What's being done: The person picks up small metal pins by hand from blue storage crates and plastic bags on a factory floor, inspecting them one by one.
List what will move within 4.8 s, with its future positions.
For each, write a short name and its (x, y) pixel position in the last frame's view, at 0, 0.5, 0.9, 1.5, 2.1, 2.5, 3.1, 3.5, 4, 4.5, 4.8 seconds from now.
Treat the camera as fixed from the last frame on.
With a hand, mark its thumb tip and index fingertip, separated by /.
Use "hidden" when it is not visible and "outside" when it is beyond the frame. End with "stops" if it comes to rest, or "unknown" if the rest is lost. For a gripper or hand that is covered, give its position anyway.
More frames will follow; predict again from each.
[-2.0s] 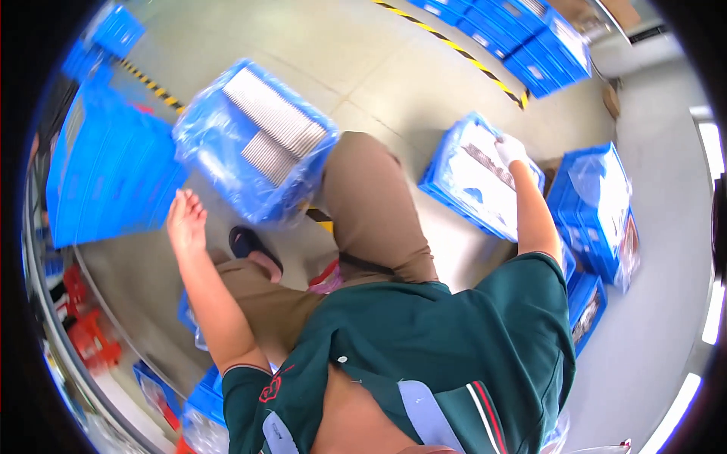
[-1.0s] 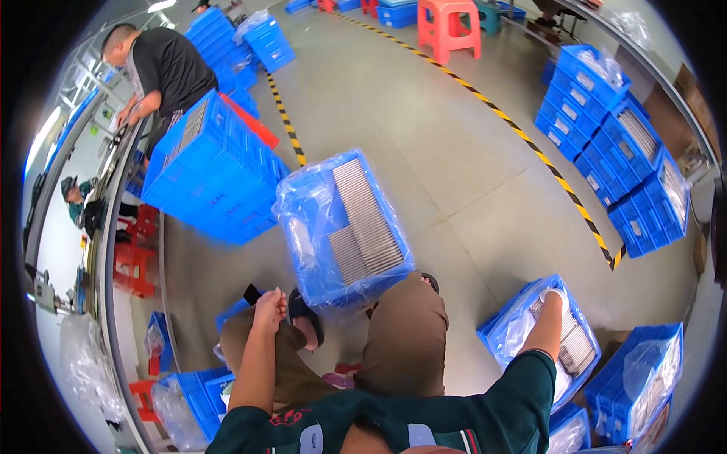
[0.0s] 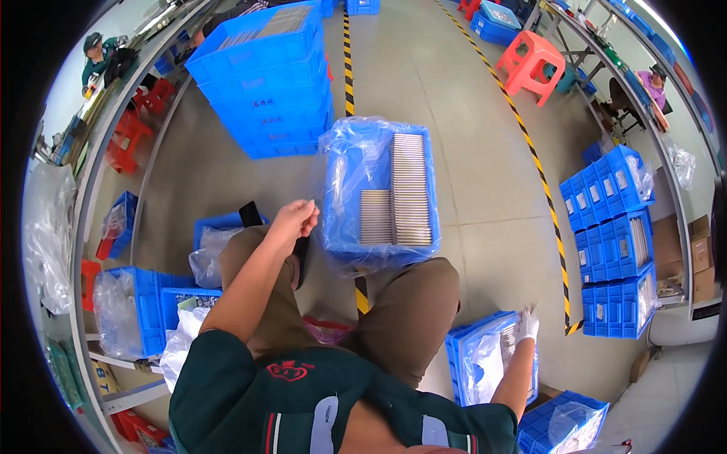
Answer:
bunch of silver metal pins: (529, 312) (393, 160) (347, 163) (349, 172) (347, 171) (341, 172) (344, 171) (341, 176) stops
left hand: (313, 201)/(316, 213) (332, 149)/(339, 161) (319, 158)/(325, 167) (325, 169)/(329, 176) (324, 165)/(331, 172) (329, 171)/(334, 175) (330, 170)/(335, 173) (324, 165)/(331, 172) (318, 165)/(325, 168) (320, 169)/(326, 172) (322, 172)/(326, 174)
right hand: (520, 309)/(524, 308) (392, 167)/(390, 174) (345, 171)/(348, 176) (348, 178)/(352, 178) (344, 176)/(352, 180) (342, 178)/(349, 178) (343, 176)/(350, 175) (339, 176)/(340, 186) (335, 178)/(337, 191) (337, 180)/(343, 190) (336, 182)/(345, 191)

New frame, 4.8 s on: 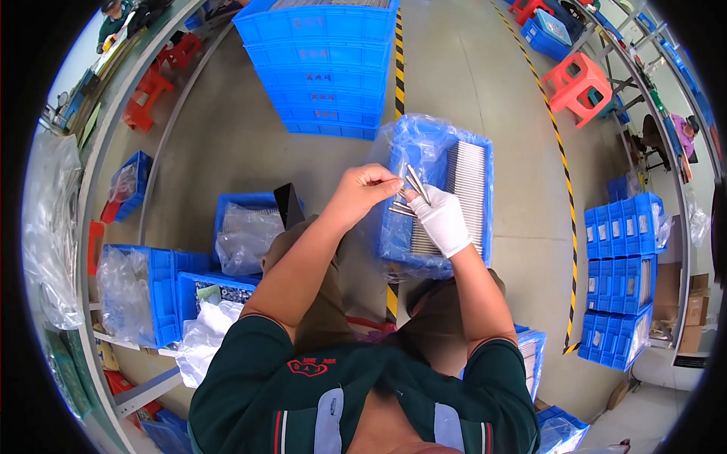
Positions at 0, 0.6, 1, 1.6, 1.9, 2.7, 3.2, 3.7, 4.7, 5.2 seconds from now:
bunch of silver metal pins: (411, 193) (403, 204) (398, 211) (401, 200) (405, 183) (434, 176) (424, 200) (405, 197) (428, 185) (438, 187)
left hand: (395, 182)/(397, 183) (395, 185)/(397, 186) (389, 180)/(392, 182) (396, 178)/(399, 182) (389, 155)/(397, 166) (382, 157)/(393, 166) (420, 182)/(428, 186) (408, 159)/(400, 161) (398, 169)/(404, 180) (412, 186)/(414, 191)
right hand: (408, 194)/(413, 203) (401, 200)/(402, 215) (394, 212)/(401, 228) (397, 213)/(399, 222) (410, 190)/(404, 206) (439, 178)/(427, 190) (440, 166)/(434, 170) (410, 198)/(402, 203) (424, 191)/(424, 194) (433, 193)/(438, 188)

